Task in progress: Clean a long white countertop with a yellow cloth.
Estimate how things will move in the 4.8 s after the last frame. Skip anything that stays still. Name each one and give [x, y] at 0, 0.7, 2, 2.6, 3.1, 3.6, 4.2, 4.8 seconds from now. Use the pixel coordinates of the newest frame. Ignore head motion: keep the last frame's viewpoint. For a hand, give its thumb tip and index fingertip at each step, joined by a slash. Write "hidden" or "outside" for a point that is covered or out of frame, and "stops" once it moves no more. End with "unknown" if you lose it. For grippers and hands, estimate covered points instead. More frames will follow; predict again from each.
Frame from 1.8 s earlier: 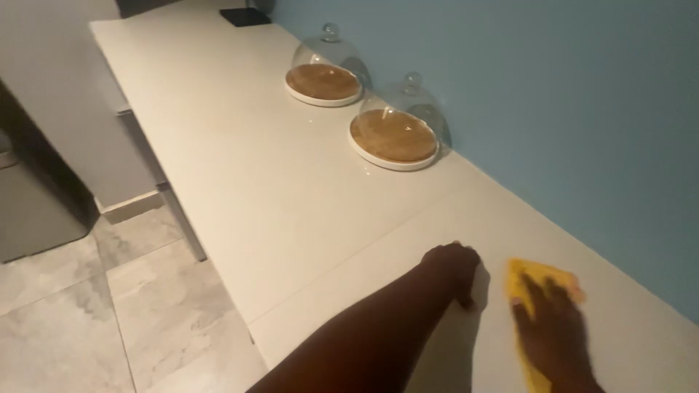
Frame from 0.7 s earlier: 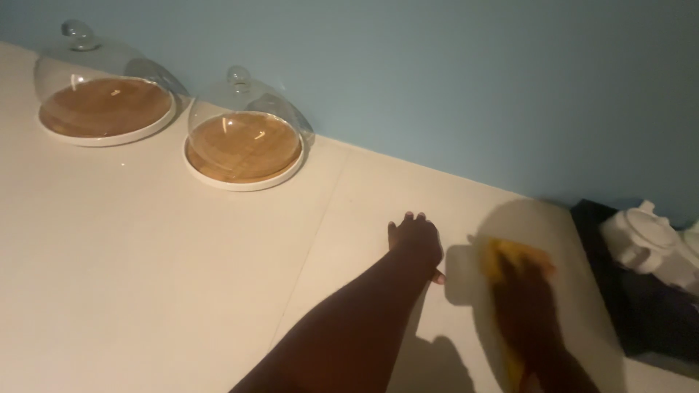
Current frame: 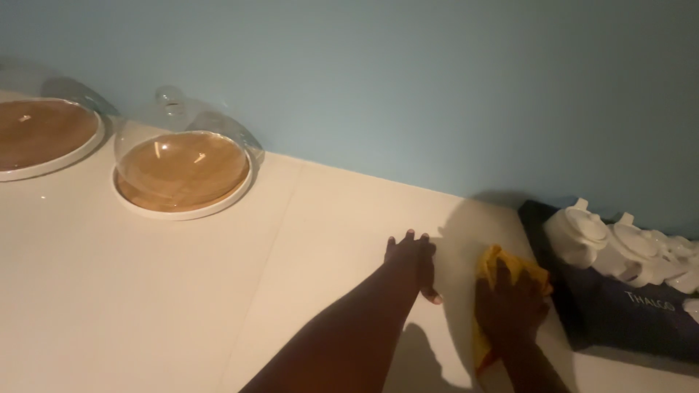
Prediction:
yellow cloth with red trim: [508, 286] [499, 252] [378, 195] [402, 200] [409, 218] [353, 235] [400, 253] [422, 264]
left hand: [436, 305]/[431, 246] [448, 277]/[439, 221] [383, 251]/[366, 214] [386, 248]/[342, 182] [372, 251]/[335, 201] [327, 290]/[301, 210] [332, 291]/[309, 231] [332, 295]/[312, 238]
right hand: [478, 285]/[502, 262] [483, 260]/[483, 237] [369, 204]/[363, 184] [396, 197]/[389, 180] [397, 227]/[394, 207] [348, 250]/[336, 230] [380, 268]/[381, 255] [402, 273]/[409, 254]

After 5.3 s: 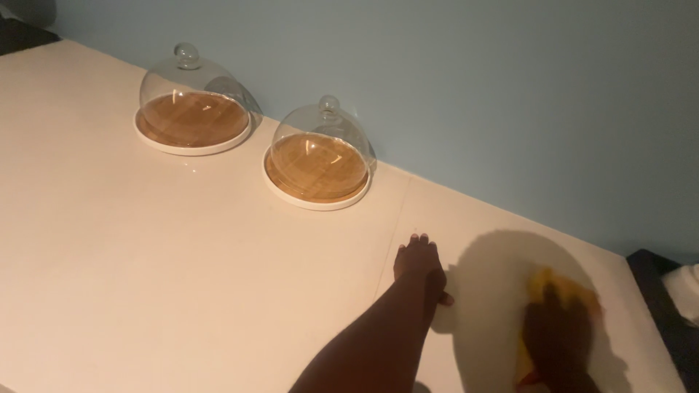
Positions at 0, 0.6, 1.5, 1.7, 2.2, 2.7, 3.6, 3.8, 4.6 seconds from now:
yellow cloth with red trim: [559, 306] [581, 319] outside outside outside outside outside outside outside
left hand: [448, 305]/[430, 250] [445, 277]/[435, 256] outside/[566, 332] outside/[571, 340] outside/[579, 337] outside outside outside outside
right hand: [532, 313]/[535, 310] [557, 318]/[562, 287] outside/[618, 388] outside/[661, 367] outside outside outside outside outside

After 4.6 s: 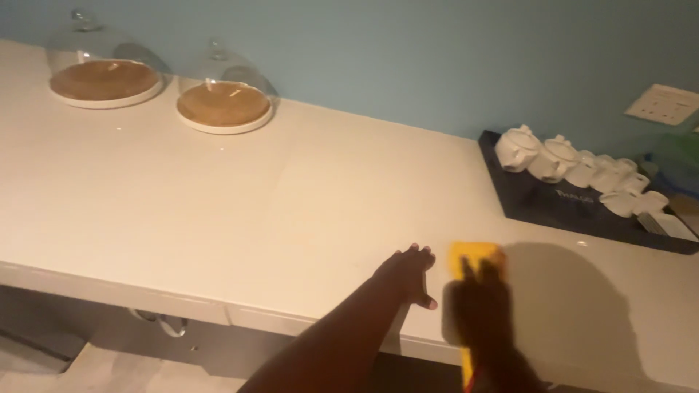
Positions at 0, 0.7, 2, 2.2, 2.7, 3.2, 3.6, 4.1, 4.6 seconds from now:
yellow cloth with red trim: [476, 278] [406, 281] [441, 282] [360, 273] [345, 254] [330, 241] [335, 244] [345, 236] [327, 211]
left hand: [431, 310]/[432, 257] [376, 336]/[378, 271] [355, 308]/[341, 244] [332, 259]/[316, 226] [286, 237]/[280, 240] [273, 242]/[268, 236] [269, 249]/[269, 242] [254, 261]/[255, 253] [296, 200]/[287, 197]
right hand: [461, 290]/[464, 276] [401, 290]/[405, 268] [418, 275]/[432, 249] [345, 280]/[351, 250] [323, 257]/[329, 232] [308, 243]/[317, 218] [311, 253]/[315, 240] [326, 241]/[333, 220] [326, 222]/[324, 212]

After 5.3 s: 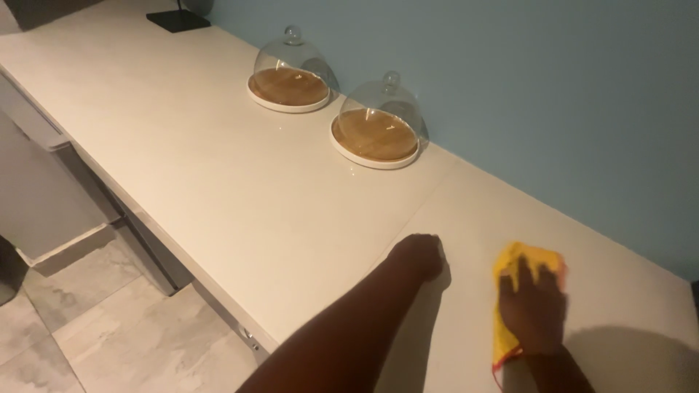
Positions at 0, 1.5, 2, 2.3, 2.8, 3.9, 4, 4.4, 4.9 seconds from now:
yellow cloth with red trim: [526, 284] [446, 211] [446, 211] [489, 222] [493, 211] [523, 232] [504, 233] [555, 252] [546, 254]
left hand: [438, 273]/[434, 253] [429, 228]/[423, 219] [405, 229]/[411, 192] [406, 229]/[410, 191] [403, 226]/[408, 195] [476, 200]/[467, 202] [481, 208]/[475, 210] [489, 212]/[481, 216] [470, 249]/[480, 220]
right hand: [495, 276]/[508, 256] [432, 216]/[441, 194] [434, 221]/[442, 203] [468, 225]/[482, 210] [475, 210]/[489, 199] [502, 230]/[512, 221] [497, 233]/[512, 221] [534, 253]/[545, 231] [535, 263]/[542, 243]

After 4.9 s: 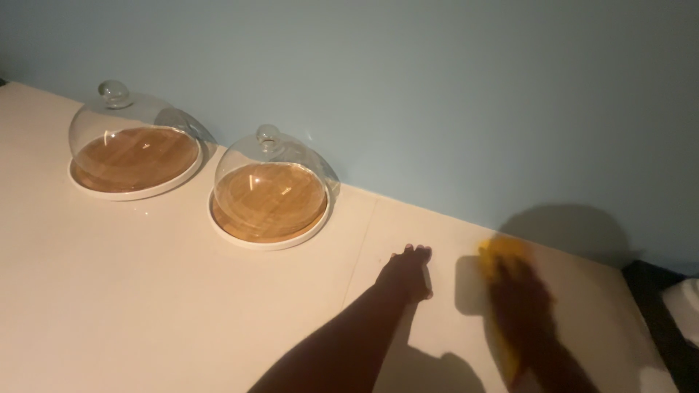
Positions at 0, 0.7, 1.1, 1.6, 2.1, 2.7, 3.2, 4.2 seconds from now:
yellow cloth with red trim: [507, 276] [546, 304] [498, 298] [436, 293] [441, 323] [483, 317] [515, 340] outside
left hand: [429, 291]/[428, 251] [428, 297]/[427, 260] [421, 296]/[422, 267] [412, 342]/[412, 281] [414, 343]/[410, 283] [423, 334]/[418, 270] [432, 329]/[425, 289] outside
right hand: [499, 289]/[499, 263] [519, 315]/[524, 300] [508, 323]/[502, 299] [456, 311]/[449, 291] [431, 349]/[426, 320] [481, 349]/[478, 316] [511, 365]/[498, 332] outside

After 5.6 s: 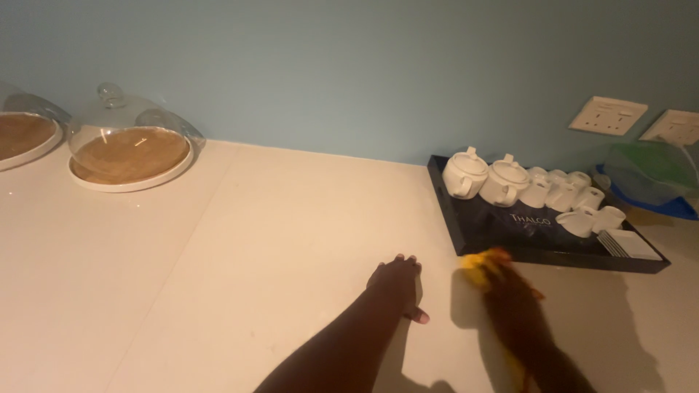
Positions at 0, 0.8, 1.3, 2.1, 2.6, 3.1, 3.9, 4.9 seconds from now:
yellow cloth with red trim: [488, 278] [469, 288] [390, 258] [204, 268] [208, 252] [238, 237] [208, 258] [211, 212]
left hand: [422, 324]/[417, 265] [412, 301]/[405, 272] [311, 253]/[309, 257] [178, 272]/[178, 255] [185, 284]/[182, 241] [186, 282]/[183, 239] [187, 284]/[185, 242] [194, 235]/[194, 228]
right hand: [493, 289]/[485, 266] [462, 299]/[463, 274] [371, 260]/[383, 236] [206, 296]/[195, 274] [205, 274]/[200, 248] [227, 255]/[235, 234] [211, 284]/[208, 259] [213, 232]/[216, 216]

